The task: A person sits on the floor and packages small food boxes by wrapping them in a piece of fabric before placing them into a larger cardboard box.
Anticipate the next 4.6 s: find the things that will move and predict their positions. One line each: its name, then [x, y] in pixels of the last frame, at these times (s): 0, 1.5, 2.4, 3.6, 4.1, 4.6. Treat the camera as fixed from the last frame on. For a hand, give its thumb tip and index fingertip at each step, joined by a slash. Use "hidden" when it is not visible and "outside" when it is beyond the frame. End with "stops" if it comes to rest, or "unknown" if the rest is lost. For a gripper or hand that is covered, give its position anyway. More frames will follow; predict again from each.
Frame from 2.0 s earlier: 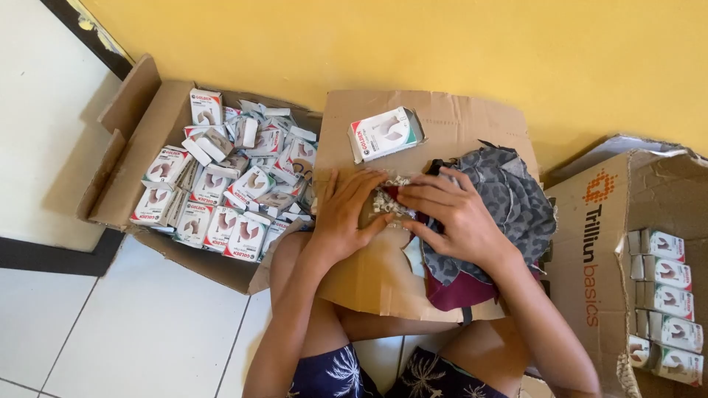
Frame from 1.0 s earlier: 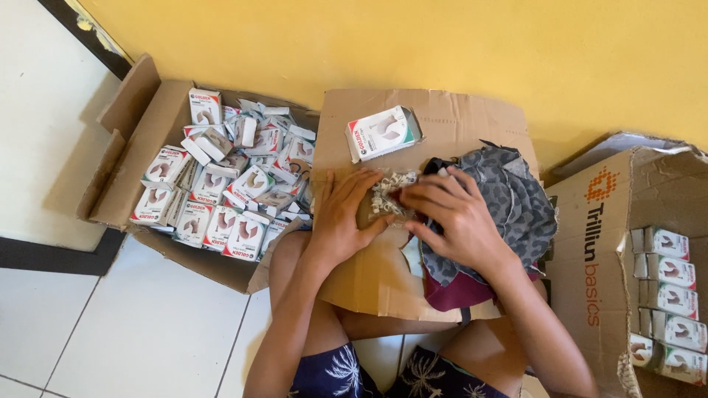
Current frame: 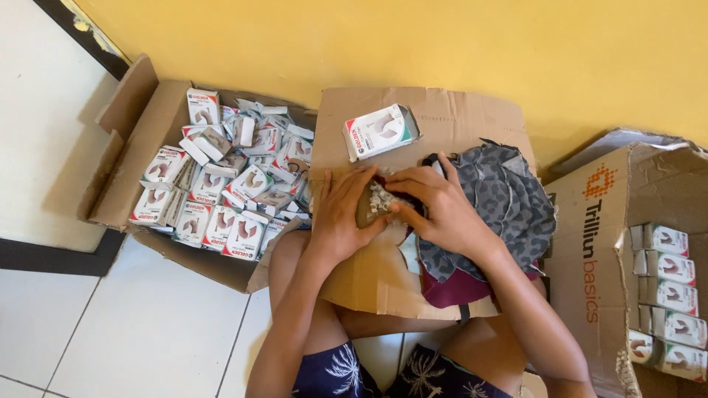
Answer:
clear packet of small white pieces: [383, 198] [392, 192] [395, 193] [395, 200] [393, 202] [397, 193]
left hand: [388, 220]/[375, 167] [388, 220]/[380, 167] [396, 221]/[385, 169] [400, 221]/[384, 169] [397, 224]/[382, 165] [399, 221]/[388, 178]
right hand: [389, 205]/[389, 192] [396, 227]/[395, 205] [395, 224]/[391, 197] [393, 218]/[397, 174] [391, 224]/[389, 190] [400, 223]/[396, 198]

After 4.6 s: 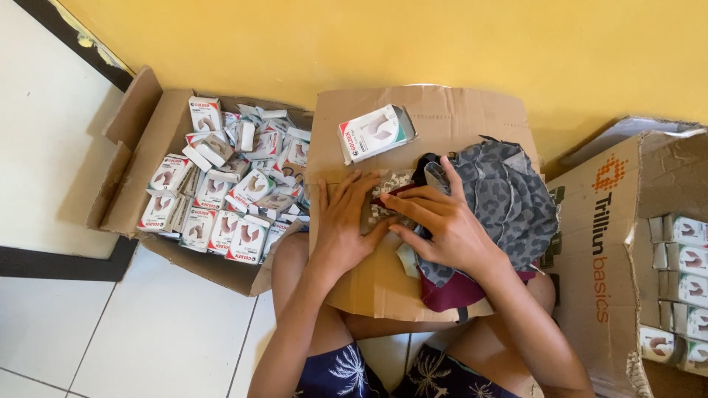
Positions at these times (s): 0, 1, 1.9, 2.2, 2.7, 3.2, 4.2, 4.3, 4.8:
left hand: [393, 223]/[379, 179] [390, 227]/[382, 178] [390, 217]/[380, 179] [388, 215]/[379, 178] [387, 219]/[373, 163] [386, 224]/[362, 156] stops
right hand: [390, 226]/[384, 201] [389, 235]/[382, 197] [404, 230]/[391, 195] [407, 235]/[393, 191] [386, 225]/[383, 179] [376, 224]/[375, 178] [382, 222]/[383, 183] [381, 219]/[380, 180] [388, 211]/[391, 174]

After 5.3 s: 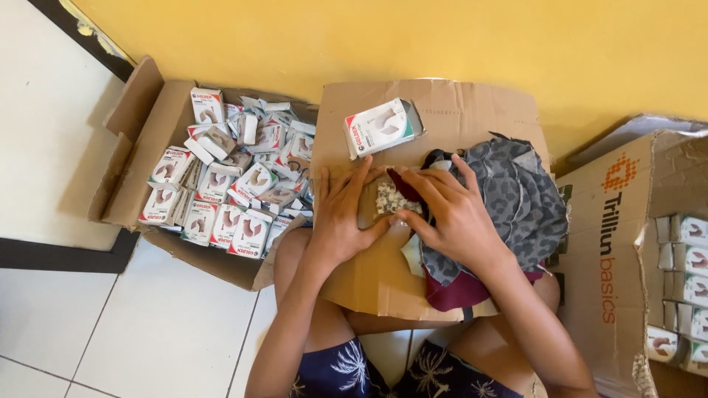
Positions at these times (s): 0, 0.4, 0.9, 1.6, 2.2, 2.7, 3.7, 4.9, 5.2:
left hand: [392, 220]/[368, 155] [392, 218]/[368, 155] [393, 218]/[368, 155] [393, 206]/[386, 169] stops
right hand: [396, 213]/[401, 176] [383, 234]/[390, 187] [394, 215]/[400, 163] [392, 221]/[396, 191] [398, 222]/[393, 195] [397, 218]/[396, 190] [398, 229]/[397, 197] [392, 242]/[389, 203] [392, 235]/[392, 193]

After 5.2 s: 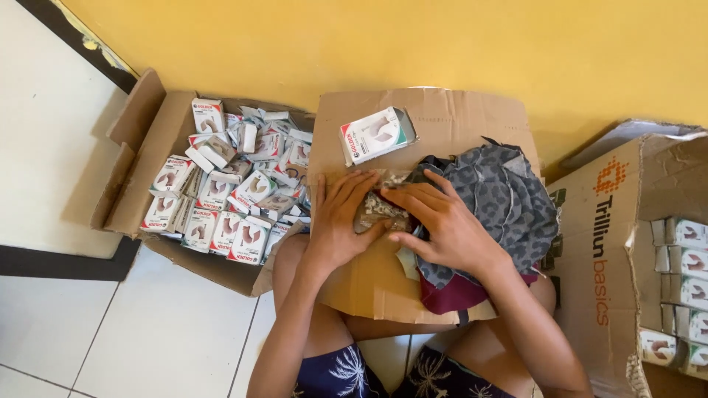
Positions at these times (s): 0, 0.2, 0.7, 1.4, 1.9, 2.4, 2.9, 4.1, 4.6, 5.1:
right hand: [384, 238]/[384, 197] [385, 229]/[388, 186] [388, 241]/[390, 203] [375, 233]/[371, 189] [376, 219]/[376, 168] [376, 226]/[372, 178] [384, 211]/[386, 162] [386, 221]/[381, 202] [384, 217]/[383, 183] [390, 215]/[387, 184]

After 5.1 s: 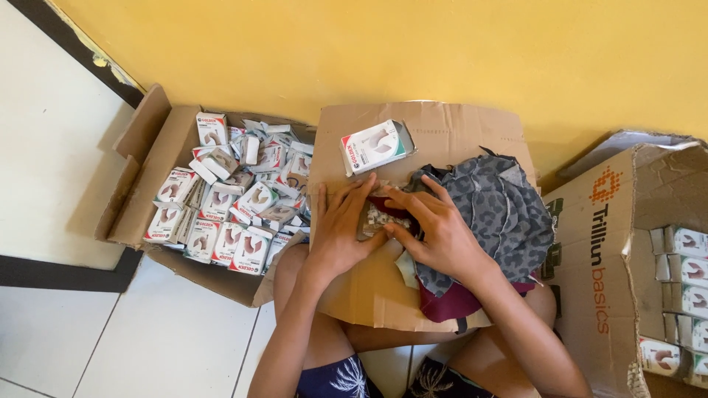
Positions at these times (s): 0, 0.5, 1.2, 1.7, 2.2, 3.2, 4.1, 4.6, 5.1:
right hand: [388, 223]/[384, 192] [390, 223]/[387, 194] [382, 231]/[380, 206] [377, 239]/[371, 208] [380, 235]/[378, 202] [379, 243]/[378, 215] [382, 234]/[380, 201] [377, 243]/[376, 203] [379, 232]/[380, 187]

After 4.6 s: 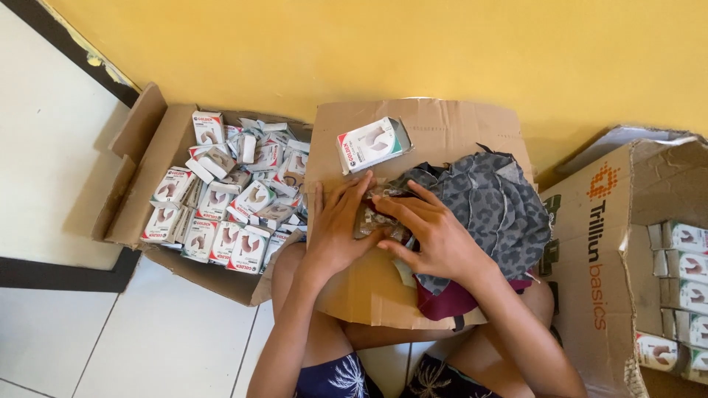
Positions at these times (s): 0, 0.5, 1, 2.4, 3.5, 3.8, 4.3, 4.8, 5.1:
grey leopard-print and maroon cloth: [478, 230] [480, 228] [478, 227] [462, 231] [458, 228] [463, 231] [464, 230] [458, 221] [463, 222]
left hand: [384, 232]/[369, 172] [386, 233]/[368, 171] [385, 231]/[369, 170] [386, 230]/[365, 173] [388, 237]/[374, 181] [381, 233]/[380, 186] stops
right hand: [374, 242]/[372, 201] [377, 231]/[377, 185] [380, 229]/[375, 201] [378, 231]/[375, 207] [379, 227]/[382, 229] [388, 231]/[389, 230] [393, 204]/[385, 203] [377, 229]/[378, 223] [380, 227]/[388, 224]

